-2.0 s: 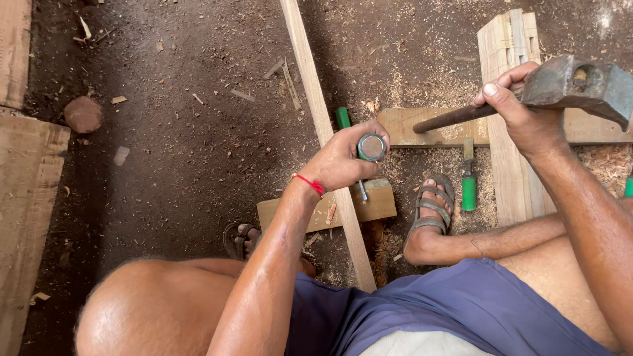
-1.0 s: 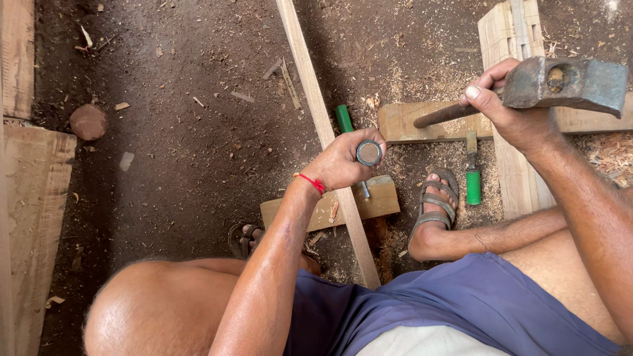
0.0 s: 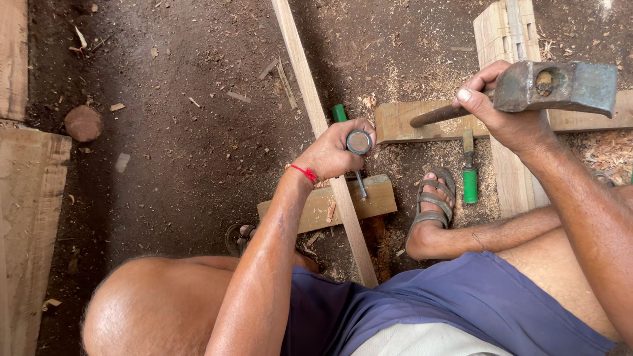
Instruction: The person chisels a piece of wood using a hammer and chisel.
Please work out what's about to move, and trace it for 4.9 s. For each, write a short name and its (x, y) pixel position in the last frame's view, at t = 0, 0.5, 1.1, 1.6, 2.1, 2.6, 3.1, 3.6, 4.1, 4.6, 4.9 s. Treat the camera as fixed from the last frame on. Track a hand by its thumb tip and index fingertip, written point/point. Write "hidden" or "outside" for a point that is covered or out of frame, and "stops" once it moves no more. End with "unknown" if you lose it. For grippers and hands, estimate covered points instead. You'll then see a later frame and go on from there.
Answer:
adze-style hammer with wooden handle: (534, 90) (504, 107) (425, 146) (411, 146) (397, 145) (412, 152) (400, 153) (360, 154) (493, 99) (497, 81) (476, 93)
green-handled chisel with metal-ringed cap: (358, 142) (361, 150) (353, 153) (351, 154) hidden hidden hidden hidden (366, 138) (358, 146) (359, 152)
left hand: (362, 166)/(372, 146) (361, 173)/(375, 154) (359, 174)/(380, 144) (365, 177)/(380, 143) (363, 179)/(375, 146) (362, 181)/(368, 146) (367, 176)/(369, 153) (357, 176)/(360, 150) (374, 162)/(380, 137) (366, 170)/(373, 147) (363, 176)/(373, 154)
right hand: (462, 95)/(472, 91) (432, 115)/(446, 118) (396, 153)/(407, 144) (396, 157)/(394, 142) (390, 156)/(379, 138) (386, 165)/(376, 150) (384, 158)/(378, 150) (386, 158)/(381, 148) (414, 144)/(425, 131) (422, 130)/(437, 135) (409, 141)/(422, 133)

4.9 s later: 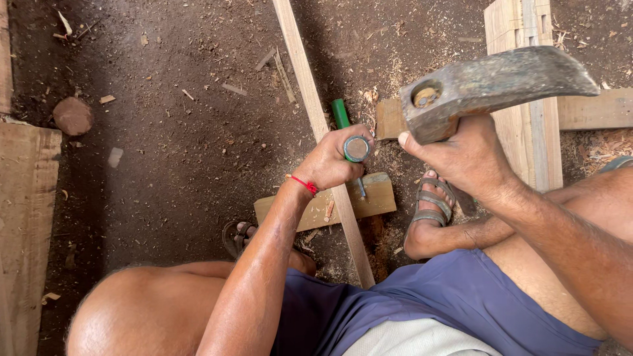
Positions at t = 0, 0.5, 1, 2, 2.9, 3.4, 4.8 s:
adze-style hammer with wooden handle: (475, 89) (435, 108) (422, 128) (401, 158) (458, 127) (470, 84) (371, 158)
green-handled chisel with metal-ringed cap: (356, 148) (351, 145) (349, 156) hidden (354, 122) (352, 150) hidden
left hand: (360, 173)/(370, 150) (359, 168)/(374, 140) (359, 176)/(372, 148) (362, 179)/(365, 152) (377, 148)/(377, 114) (364, 171)/(365, 153) (369, 171)/(370, 142)
right hand: (406, 139)/(419, 130) (386, 153)/(395, 132) (390, 149)/(386, 136) (376, 170)/(372, 153) (394, 129)/(405, 110) (402, 129)/(413, 115) (375, 167)/(364, 157)

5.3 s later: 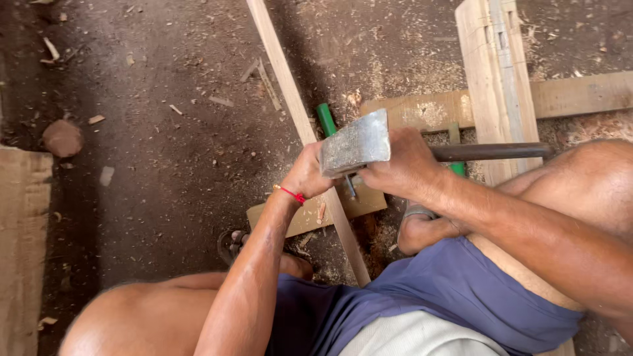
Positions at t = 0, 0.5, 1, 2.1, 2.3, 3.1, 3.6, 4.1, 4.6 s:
adze-style hammer with wooden handle: (358, 144) (379, 156) (365, 144) (420, 92) (418, 94) (391, 150) (346, 164) (368, 144) (421, 87)
left hand: (351, 174)/(350, 149) (352, 174)/(353, 151) (351, 171)/(357, 147) (347, 166)/(349, 147) (345, 169)/(348, 150) (347, 177)/(351, 148) (352, 174)/(348, 147) (348, 167)/(345, 135) (351, 164)/(349, 146)
right hand: (364, 160)/(355, 149) (357, 166)/(354, 156) (360, 160)/(349, 148) (368, 141)/(373, 120) (365, 142)/(375, 120) (365, 157)/(358, 152) (345, 168)/(348, 162) (347, 144)/(361, 143) (367, 136)/(376, 116)

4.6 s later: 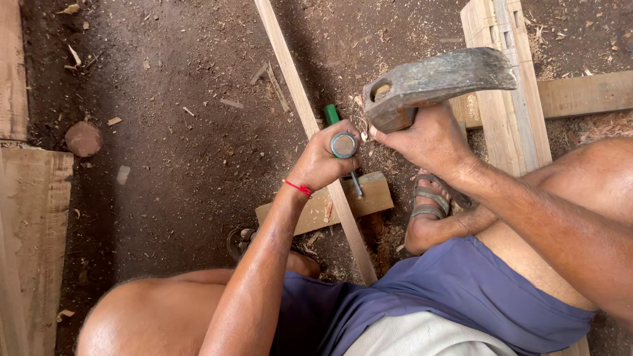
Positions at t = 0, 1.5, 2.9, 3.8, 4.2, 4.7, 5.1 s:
adze-style hammer with wooden handle: (430, 84) (354, 158) (351, 149) (438, 89) (424, 103) (360, 153) (434, 110)
green-handled chisel with metal-ringed cap: (343, 144) hidden hidden (339, 146) (340, 158) (327, 147) (317, 138)
left hand: (358, 163)/(357, 145) (357, 170)/(357, 145) (347, 178)/(350, 157) (349, 163)/(351, 145) (350, 174)/(354, 155) (354, 177)/(355, 153) (345, 147)/(332, 138)
right hand: (375, 134)/(384, 114) (369, 165)/(363, 158) (350, 157)/(352, 144) (381, 136)/(391, 116) (376, 142)/(381, 125) (363, 166)/(356, 149) (365, 125)/(377, 112)

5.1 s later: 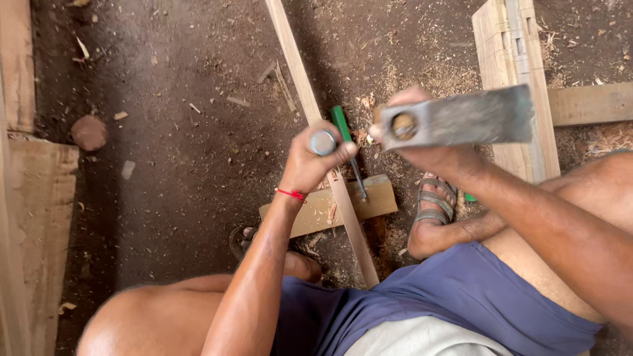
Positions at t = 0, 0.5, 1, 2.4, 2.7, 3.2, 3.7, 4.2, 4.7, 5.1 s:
adze-style hammer with wooden handle: (445, 119) (493, 73) (504, 59) (491, 75) (484, 85) (396, 145) (353, 158) (335, 152) (339, 170) (347, 170)
green-handled chisel with metal-ringed cap: (322, 143) (296, 159) (325, 166) (319, 168) (319, 168) hidden hidden hidden hidden hidden
left hand: (351, 154)/(338, 144) (323, 160)/(301, 140) (332, 173)/(334, 162) (339, 177)/(333, 167) (339, 176)/(333, 166) (342, 173)/(331, 153) (344, 169)/(337, 148) (345, 167)/(340, 150) (344, 165)/(341, 155) (343, 165)/(339, 156)
right hand: (372, 133)/(385, 119) (425, 74)/(435, 76) (433, 67)/(441, 73) (419, 86)/(431, 88) (409, 100)/(419, 100) (376, 164)/(374, 138) (365, 151)/(370, 149) (378, 152)/(366, 146) (367, 154)/(359, 149) (352, 159)/(361, 151)

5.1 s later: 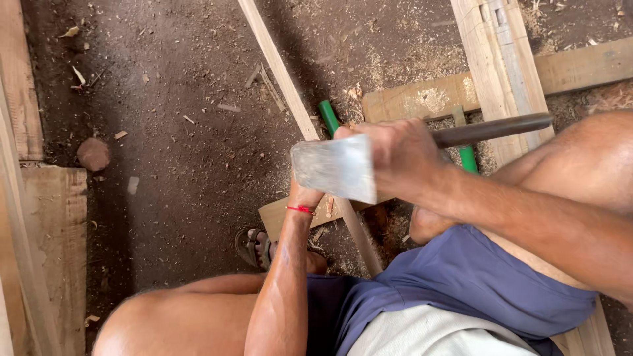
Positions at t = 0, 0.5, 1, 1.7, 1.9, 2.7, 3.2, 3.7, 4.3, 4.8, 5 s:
adze-style hammer with wooden handle: (338, 166) (331, 168) (426, 116) (434, 87) (425, 92) (343, 154) (330, 146) (355, 165) (328, 165) (461, 87) (457, 65)
green-handled chisel with metal-ringed cap: hidden hidden (289, 154) (301, 155) (304, 155) hidden hidden hidden hidden (277, 138) (302, 167)
left hand: (338, 161)/(334, 152) (338, 160)/(334, 153) (320, 154)/(307, 145) (323, 163)/(313, 151) (325, 164)/(316, 153) (338, 156)/(327, 146) (343, 161)/(332, 143) (342, 162)/(334, 149) (342, 168)/(336, 150) (303, 137)/(286, 129) (321, 164)/(309, 157)
right hand: (342, 154)/(349, 146) (346, 149)/(355, 150) (362, 145)/(355, 128) (367, 138)/(372, 125) (366, 141)/(374, 125) (345, 150)/(354, 140) (348, 146)/(345, 142) (341, 164)/(350, 155) (356, 165)/(353, 153) (366, 116)/(378, 87) (377, 118)/(384, 101)

